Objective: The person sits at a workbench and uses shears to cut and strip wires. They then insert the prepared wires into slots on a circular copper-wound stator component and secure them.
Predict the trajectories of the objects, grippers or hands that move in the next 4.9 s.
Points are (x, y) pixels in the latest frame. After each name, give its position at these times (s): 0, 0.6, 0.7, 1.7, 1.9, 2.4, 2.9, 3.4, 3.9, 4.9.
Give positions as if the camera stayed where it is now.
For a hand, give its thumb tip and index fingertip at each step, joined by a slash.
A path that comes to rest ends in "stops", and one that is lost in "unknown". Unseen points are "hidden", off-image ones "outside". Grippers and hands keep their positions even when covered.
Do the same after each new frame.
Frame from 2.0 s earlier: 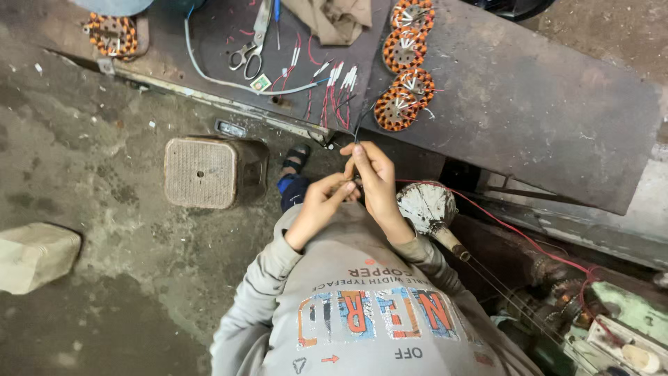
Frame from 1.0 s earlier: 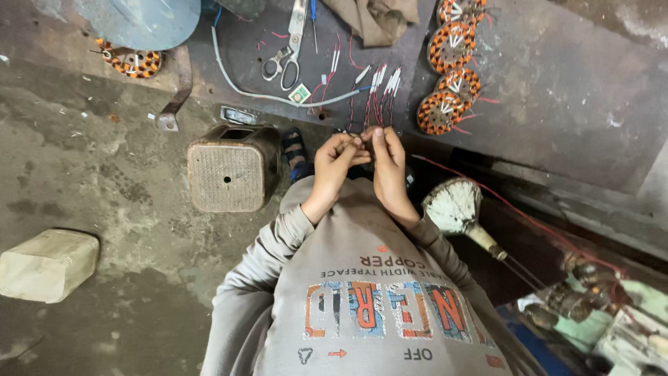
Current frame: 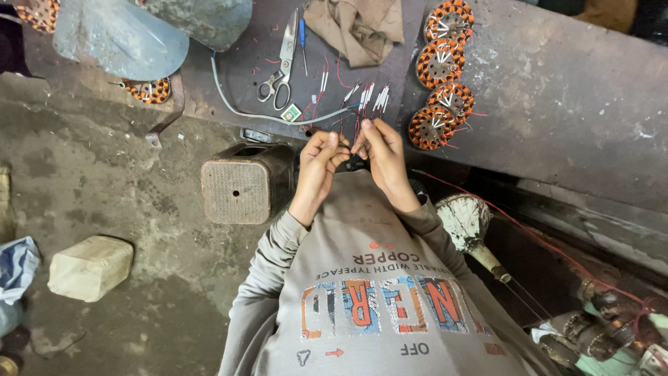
thin black wire: (350, 148) (361, 147) (363, 147) (359, 142) (358, 143) (356, 144) (359, 143) (368, 111) (360, 112) (355, 124)
left hand: (332, 135)/(339, 139) (341, 130)/(347, 134) (340, 121)/(351, 127) (368, 57)/(370, 70) (364, 60)/(367, 73) (368, 51)/(371, 66) (371, 49)/(377, 65) (360, 69)/(363, 79) (326, 78)/(334, 82) (345, 128)/(353, 123)
right hand: (368, 123)/(365, 139) (391, 120)/(385, 125) (396, 115)/(389, 125) (374, 110)/(370, 118) (374, 112)/(370, 119) (377, 113)/(372, 119) (379, 115)/(373, 121) (380, 108)/(373, 114) (395, 81)/(381, 92) (366, 123)/(357, 135)

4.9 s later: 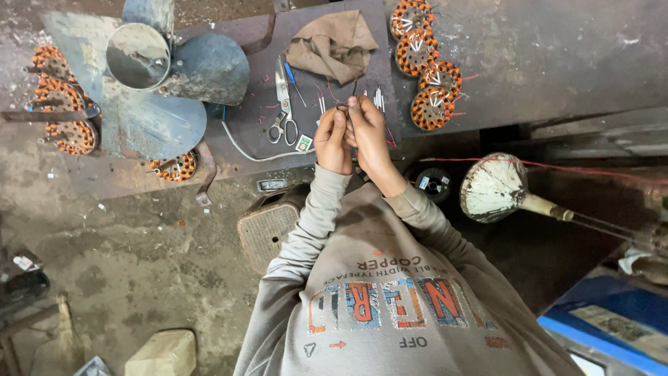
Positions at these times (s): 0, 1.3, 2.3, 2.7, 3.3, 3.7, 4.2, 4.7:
thin black wire: (344, 107) (401, 126) (382, 155) (353, 179) (294, 190) (290, 183) (292, 183) (323, 192)
grey cable with blue ends: (254, 159) (254, 159) (246, 160) (221, 163) (207, 148) (204, 151) (232, 160) (229, 144)
left hand: (338, 115)/(344, 108) (336, 170)/(348, 146) (324, 112)/(320, 105) (270, 153)/(266, 151) (257, 164)/(251, 158) (261, 178)/(260, 175) (279, 194)/(279, 189) (272, 187)/(271, 177)
right hand: (353, 100)/(349, 113) (398, 129)/(397, 141) (386, 152)/(385, 153) (354, 178)/(353, 180) (293, 189)/(290, 192) (291, 182)/(288, 187) (291, 181)/(288, 185) (323, 192)/(319, 192)

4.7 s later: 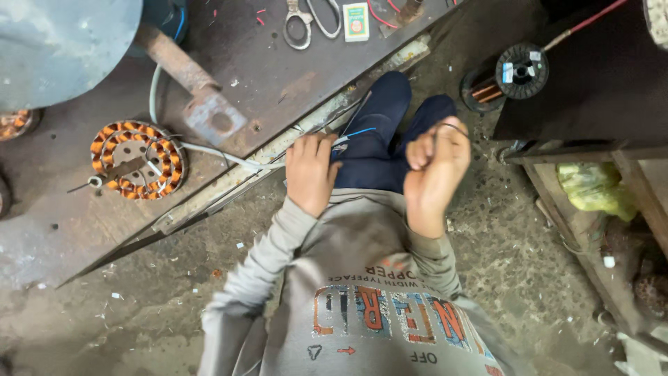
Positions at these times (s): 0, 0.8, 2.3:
thin black wire: (448, 125) (519, 120) (435, 124)
grey cable with blue ends: (228, 158) (220, 204) (118, 178)
left hand: (337, 164)/(332, 138) (258, 189)/(241, 183) (11, 170)/outside
right hand: (447, 127)/(441, 130) (537, 121)/(517, 135) (447, 109)/(440, 124)

